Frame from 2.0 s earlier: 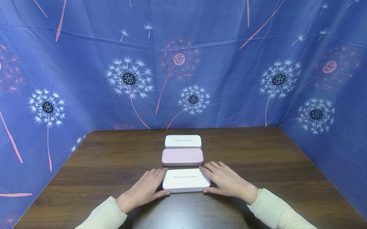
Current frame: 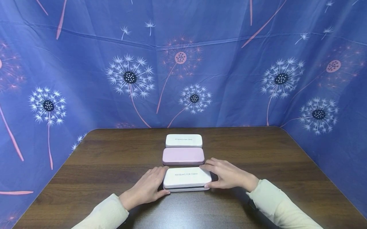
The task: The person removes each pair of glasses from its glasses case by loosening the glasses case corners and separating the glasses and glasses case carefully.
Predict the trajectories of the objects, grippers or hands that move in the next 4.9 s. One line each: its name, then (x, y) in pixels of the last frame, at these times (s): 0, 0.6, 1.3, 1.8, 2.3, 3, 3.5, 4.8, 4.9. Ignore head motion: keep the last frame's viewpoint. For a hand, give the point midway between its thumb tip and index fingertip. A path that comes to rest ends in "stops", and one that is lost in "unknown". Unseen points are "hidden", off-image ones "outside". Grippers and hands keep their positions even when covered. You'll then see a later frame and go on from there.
right hand: (206, 178) (206, 176) (205, 175) (205, 173) (205, 170) (205, 163) (206, 161) (197, 168) (196, 170)

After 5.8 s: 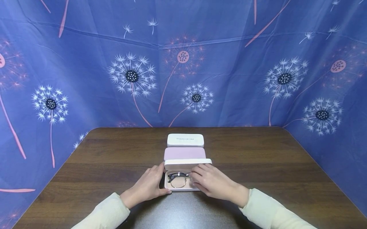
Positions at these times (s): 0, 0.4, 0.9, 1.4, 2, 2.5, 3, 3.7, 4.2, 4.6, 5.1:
black-framed glasses: (188, 179) (188, 179) (187, 179) (187, 179) (187, 180) (187, 180) (187, 180) (191, 177) (202, 178) (212, 176) (224, 175)
right hand: (194, 182) (194, 180) (193, 178) (196, 179) (193, 181) (192, 181) (192, 182) (197, 180) (207, 181) (219, 175) (230, 174)

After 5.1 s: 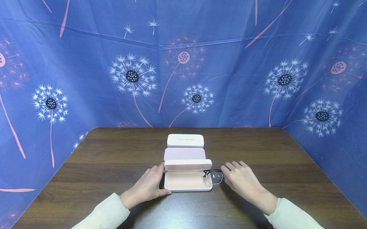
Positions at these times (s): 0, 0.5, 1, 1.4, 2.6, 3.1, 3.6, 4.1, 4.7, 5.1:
black-framed glasses: (224, 176) (230, 173) (233, 169) (232, 167) stops
right hand: (230, 175) (237, 172) (240, 168) (239, 166) (237, 165) (237, 163) (228, 161) (216, 160) (207, 160) (205, 162)

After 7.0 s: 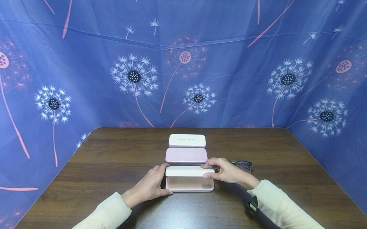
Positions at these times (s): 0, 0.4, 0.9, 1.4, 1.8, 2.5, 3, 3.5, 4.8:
white glasses case: (190, 179) (190, 179) (190, 180) (190, 180) (190, 180) (189, 180) (183, 179) (169, 176) (137, 166)
left hand: (173, 180) (173, 181) (174, 182) (174, 183) (174, 182) (174, 182) (167, 181) (154, 178) (123, 169)
right hand: (207, 176) (207, 179) (207, 184) (207, 185) (210, 182) (210, 182) (203, 179) (190, 178) (158, 168)

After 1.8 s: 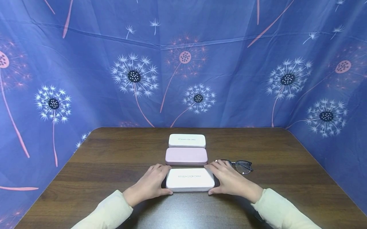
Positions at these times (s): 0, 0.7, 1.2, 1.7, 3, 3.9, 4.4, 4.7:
white glasses case: (190, 179) (190, 179) (183, 178) (169, 176) (137, 166) (134, 161) stops
left hand: (174, 182) (174, 182) (167, 181) (154, 178) (123, 169) (120, 163) stops
right hand: (210, 182) (210, 182) (203, 179) (190, 177) (158, 168) (152, 162) stops

